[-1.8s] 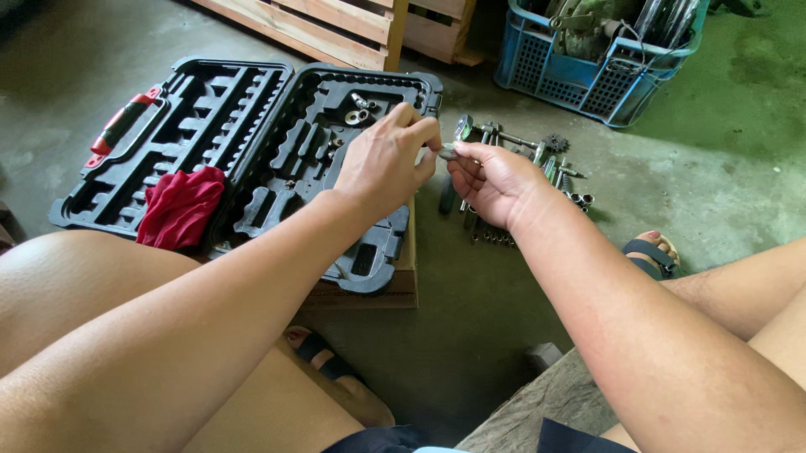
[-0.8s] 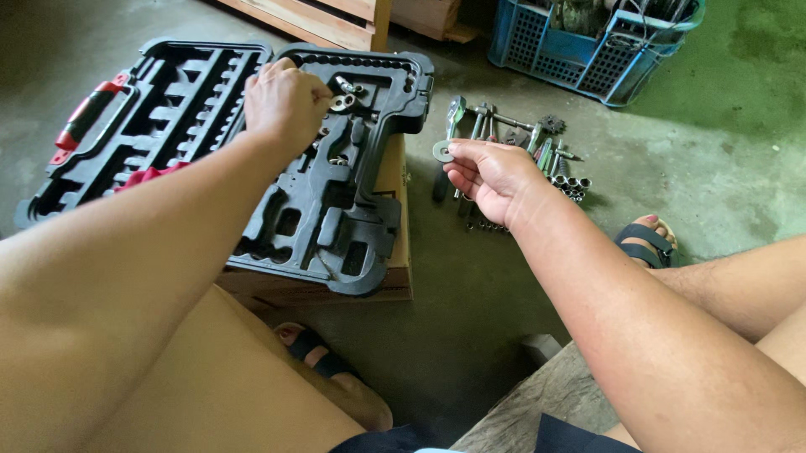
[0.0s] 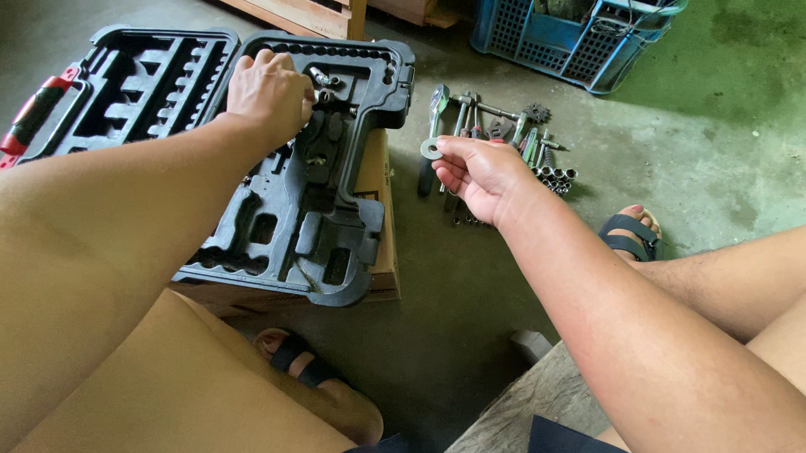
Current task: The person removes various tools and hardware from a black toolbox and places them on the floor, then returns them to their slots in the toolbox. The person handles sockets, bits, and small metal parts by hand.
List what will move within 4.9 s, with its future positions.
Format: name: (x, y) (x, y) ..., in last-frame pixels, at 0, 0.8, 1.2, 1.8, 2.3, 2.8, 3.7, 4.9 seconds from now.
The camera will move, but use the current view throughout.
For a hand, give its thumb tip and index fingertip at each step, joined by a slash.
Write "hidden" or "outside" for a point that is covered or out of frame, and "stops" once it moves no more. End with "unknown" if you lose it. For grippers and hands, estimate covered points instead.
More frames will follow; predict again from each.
flat silver washer: (431, 148) (423, 142) (434, 140) (429, 146) (406, 144) (402, 154) hidden hidden
flat silver washer: hidden (381, 91) (430, 138) (425, 148) (404, 148) (400, 157) hidden hidden
left hand: (303, 107)/(308, 104) (365, 92)/(363, 85) (414, 136)/(407, 130) (421, 161)/(419, 148) (415, 167)/(397, 157) (416, 173)/(397, 137) (424, 199)/(411, 172) (500, 226)/(496, 223)
right hand: (443, 143)/(440, 143) (439, 135)/(441, 139) (449, 127)/(447, 130) (440, 134)/(434, 137) (430, 143)/(421, 140) (423, 148)/(421, 150) (415, 178)/(421, 174) (563, 191)/(571, 187)

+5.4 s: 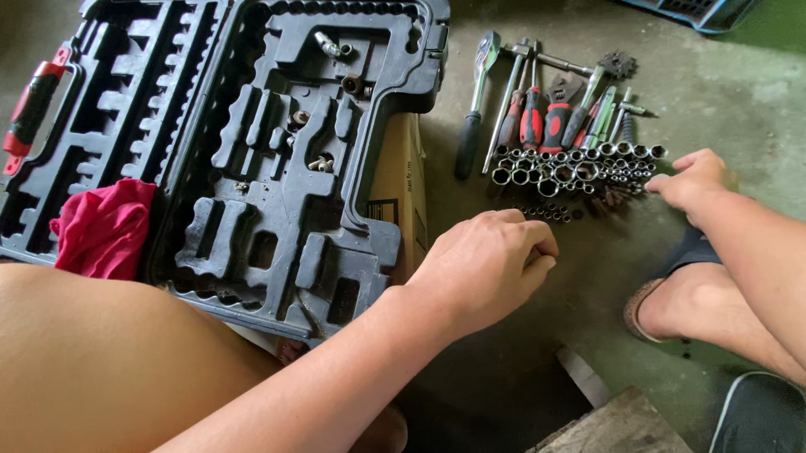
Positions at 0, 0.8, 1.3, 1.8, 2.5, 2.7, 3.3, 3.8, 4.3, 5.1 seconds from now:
small silver bolt: (325, 164) (325, 164) (325, 164) hidden hidden hidden (401, 165) (425, 157) (440, 157) (444, 158)
left hand: (546, 263)/(541, 256) (534, 272)/(530, 265) (506, 245)/(517, 229) (343, 158)/(338, 147) (317, 164)/(318, 158) (324, 154)/(318, 149) (386, 159)/(389, 187) (366, 164)/(378, 151) (313, 173)/(304, 156) (321, 167)/(293, 151)
right hand: (650, 188)/(682, 171) (652, 195)/(670, 169) (660, 152)/(680, 128) (558, 131)/(560, 120) (521, 145)/(511, 138) (511, 157)/(501, 149) (412, 182)/(395, 167) (436, 173)/(430, 165) (447, 173)/(444, 165) (450, 171)/(446, 167)

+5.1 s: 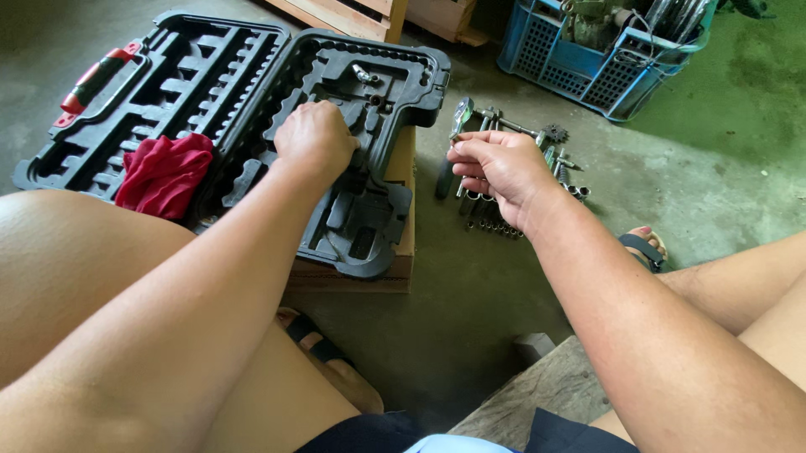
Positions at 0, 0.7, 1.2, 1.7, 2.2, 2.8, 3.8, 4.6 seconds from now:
small silver bolt: (455, 138) (459, 143) (456, 143) (446, 136) hidden hidden hidden (572, 231)
left hand: (356, 147)/(334, 134) (346, 144)/(327, 124) (408, 125)/(388, 128) (439, 125)/(437, 139) (451, 127)/(447, 137) (453, 137)/(452, 139) (485, 133)/(488, 130) (483, 137)/(488, 133)
right hand: (460, 145)/(456, 144) (464, 149)/(460, 149) (463, 148)/(461, 142) (457, 141)/(450, 142) (462, 138)/(458, 137) (474, 167)/(472, 167) (568, 229)/(568, 230) (579, 234)/(573, 235)

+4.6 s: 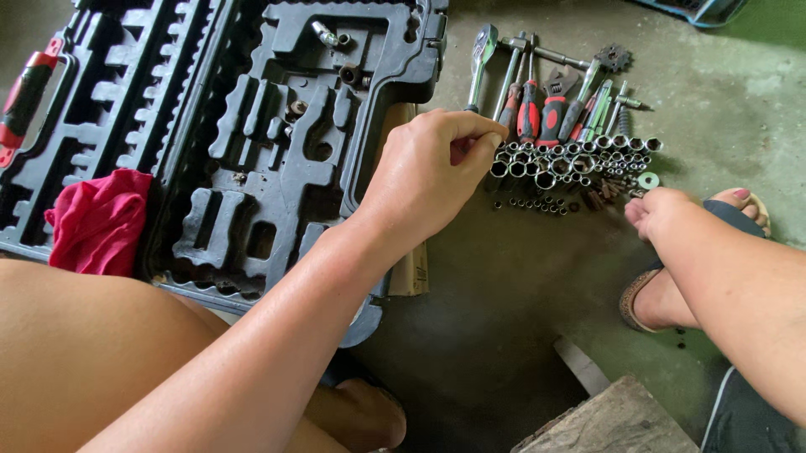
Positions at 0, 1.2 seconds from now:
left hand: (490, 143)/(500, 132) (277, 147)/(295, 117)
right hand: (645, 196)/(637, 197) (587, 144)/(583, 145)

